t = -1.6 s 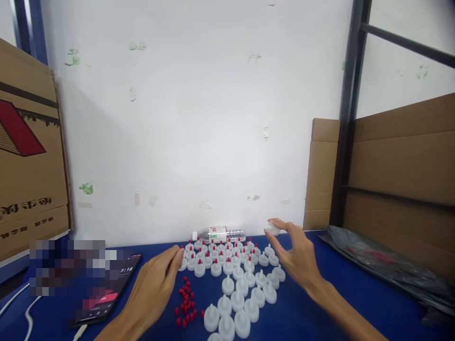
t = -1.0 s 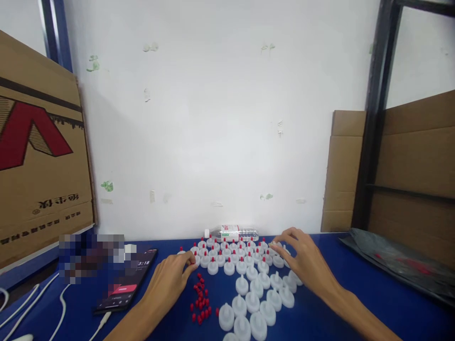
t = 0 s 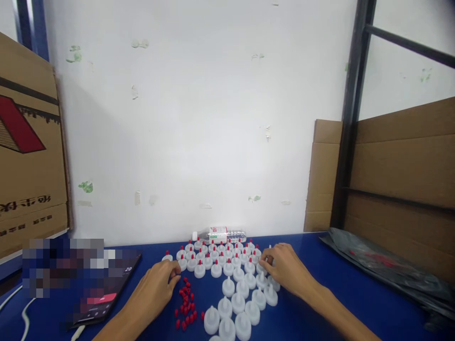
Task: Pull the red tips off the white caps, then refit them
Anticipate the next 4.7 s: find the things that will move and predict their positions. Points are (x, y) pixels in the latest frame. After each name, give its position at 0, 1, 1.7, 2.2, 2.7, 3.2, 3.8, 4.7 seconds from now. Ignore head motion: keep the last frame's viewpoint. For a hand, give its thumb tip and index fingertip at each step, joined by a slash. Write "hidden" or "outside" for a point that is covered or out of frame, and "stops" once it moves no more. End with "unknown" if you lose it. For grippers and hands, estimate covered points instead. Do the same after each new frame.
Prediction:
white nozzle cap: (262, 266) (252, 263) (228, 288) hidden hidden hidden hidden hidden
white nozzle cap: hidden hidden hidden hidden hidden (263, 251) (213, 277) (257, 253)
left hand: (175, 274)/(179, 278) (193, 264)/(196, 271) (212, 290)/(204, 317) (175, 265)/(175, 277) (174, 271)/(177, 275) (180, 263)/(179, 275) (201, 278)/(197, 300) (172, 267)/(175, 274)
right hand: (260, 258)/(262, 266) (248, 267)/(247, 262) (243, 295)/(236, 310) (257, 259)/(249, 253) (259, 250)/(253, 247) (257, 251)/(254, 246) (222, 286)/(218, 293) (246, 256)/(251, 255)

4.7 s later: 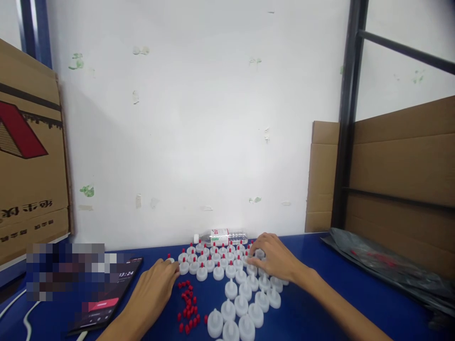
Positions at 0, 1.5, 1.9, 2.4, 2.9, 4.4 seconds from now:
white nozzle cap: hidden (224, 283) (225, 300) (225, 282) (257, 239) hidden
left hand: (175, 270)/(177, 277) (214, 290)/(214, 303) (218, 296)/(214, 312) (218, 284)/(219, 303) (180, 254)/(176, 270) (168, 277)/(183, 271)
right hand: (248, 257)/(253, 256) (221, 289)/(219, 283) (218, 313)/(221, 292) (216, 296)/(219, 281) (254, 238)/(254, 238) (247, 255)/(244, 261)

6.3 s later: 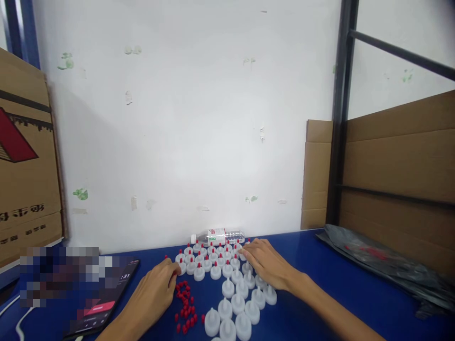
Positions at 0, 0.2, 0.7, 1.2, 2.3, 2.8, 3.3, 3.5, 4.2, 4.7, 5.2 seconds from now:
white nozzle cap: hidden hidden hidden hidden (215, 305) (214, 290) (230, 262) (250, 243) hidden hidden hidden
left hand: (171, 272)/(180, 275) (170, 275)/(176, 278) (169, 278)/(174, 284) (176, 278)/(181, 279) (210, 295)/(201, 320) (217, 277)/(196, 303) (192, 253)/(182, 277) (170, 242)/(160, 264) (174, 267)/(179, 278) (174, 274)/(176, 280) (172, 282)/(178, 285)
right hand: (243, 250)/(245, 264) (242, 255)/(243, 266) (247, 244)/(245, 254) (246, 252)/(240, 250) (216, 305)/(222, 320) (213, 306)/(219, 312) (234, 270)/(227, 277) (249, 242)/(243, 240) (247, 248)/(239, 248) (250, 242)/(243, 244) (249, 243)/(245, 244)

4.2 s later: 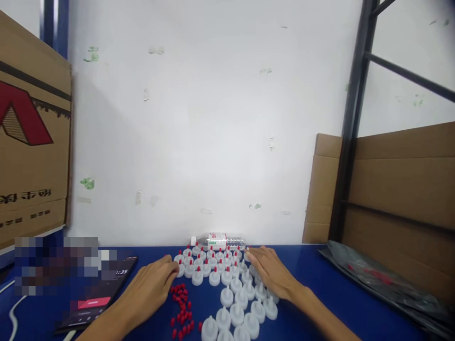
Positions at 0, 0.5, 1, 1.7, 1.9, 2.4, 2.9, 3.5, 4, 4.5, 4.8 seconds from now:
white nozzle cap: hidden hidden hidden (222, 294) (217, 311) (255, 245) hidden hidden hidden hidden hidden
white nozzle cap: hidden hidden hidden hidden hidden hidden hidden (245, 261) (250, 267) (220, 308) (222, 295)
left hand: (174, 269)/(178, 280) (173, 275)/(174, 282) (171, 284)/(176, 288) (207, 304)/(208, 292) (209, 314)/(206, 320) (179, 263)/(175, 276) (171, 272)/(173, 280) (178, 274)/(178, 280) (193, 276)/(193, 287) (213, 314)/(211, 321) (214, 292)/(206, 320)
right hand: (250, 256)/(241, 255) (253, 251)/(245, 252) (252, 252)/(246, 252) (232, 297)/(222, 294) (218, 325)/(213, 319) (259, 243)/(251, 246) unknown

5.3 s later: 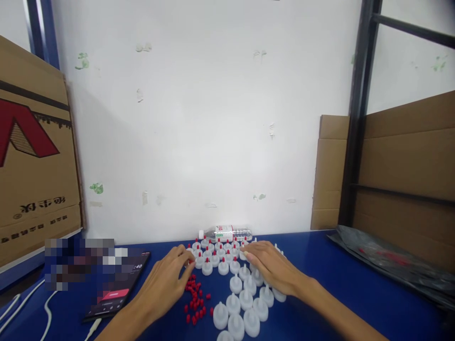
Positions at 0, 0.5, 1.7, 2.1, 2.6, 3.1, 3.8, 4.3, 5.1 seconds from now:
white nozzle cap: hidden (243, 262) (225, 295) (242, 258) (233, 268) hidden hidden hidden hidden
white nozzle cap: (223, 268) (223, 268) (223, 268) (223, 268) (223, 268) (223, 268) (219, 264) (212, 269) (218, 278)
left hand: (193, 260)/(194, 268) (215, 294)/(222, 295) (214, 291)/(217, 303) (185, 247)/(183, 263) (177, 265)/(181, 273) (190, 277)/(185, 288) (191, 256)/(192, 269) (204, 265)/(204, 281) (184, 274)/(192, 272)
right hand: (248, 255)/(239, 256) (246, 260)/(236, 262) (226, 304)/(224, 301) (242, 259)/(233, 254) (241, 267)/(230, 269) (238, 271)/(228, 277) (212, 269)/(215, 268) (209, 280)/(207, 271) (219, 266)/(218, 263)

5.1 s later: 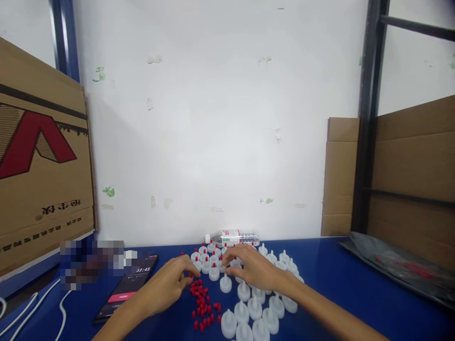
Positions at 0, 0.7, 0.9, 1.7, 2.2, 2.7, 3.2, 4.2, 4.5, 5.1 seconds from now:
white nozzle cap: hidden (232, 266) (231, 269) (218, 275) (230, 243) (236, 256) hidden hidden hidden hidden
white nozzle cap: hidden hidden hidden hidden hidden hidden hidden (251, 246) (225, 269) (250, 230)
small red tip: hidden hidden (231, 264) hidden hidden (190, 271) hidden hidden hidden hidden
left hand: (192, 278)/(199, 277) (202, 268)/(201, 280) (202, 268)/(205, 275) (211, 272)/(212, 287) (205, 252)/(198, 276) (190, 270)/(194, 277) (184, 280)/(190, 281) (193, 265)/(198, 270) (211, 268)/(212, 271) (202, 259)/(194, 279)
right hand: (226, 271)/(225, 268) (235, 261)/(236, 264) (235, 265)/(233, 264) (216, 283)/(215, 280) (232, 248)/(220, 249) (230, 261)/(230, 258) (235, 246)/(236, 251) (243, 241)/(249, 242) (225, 278)/(223, 264) (248, 233)/(243, 233)

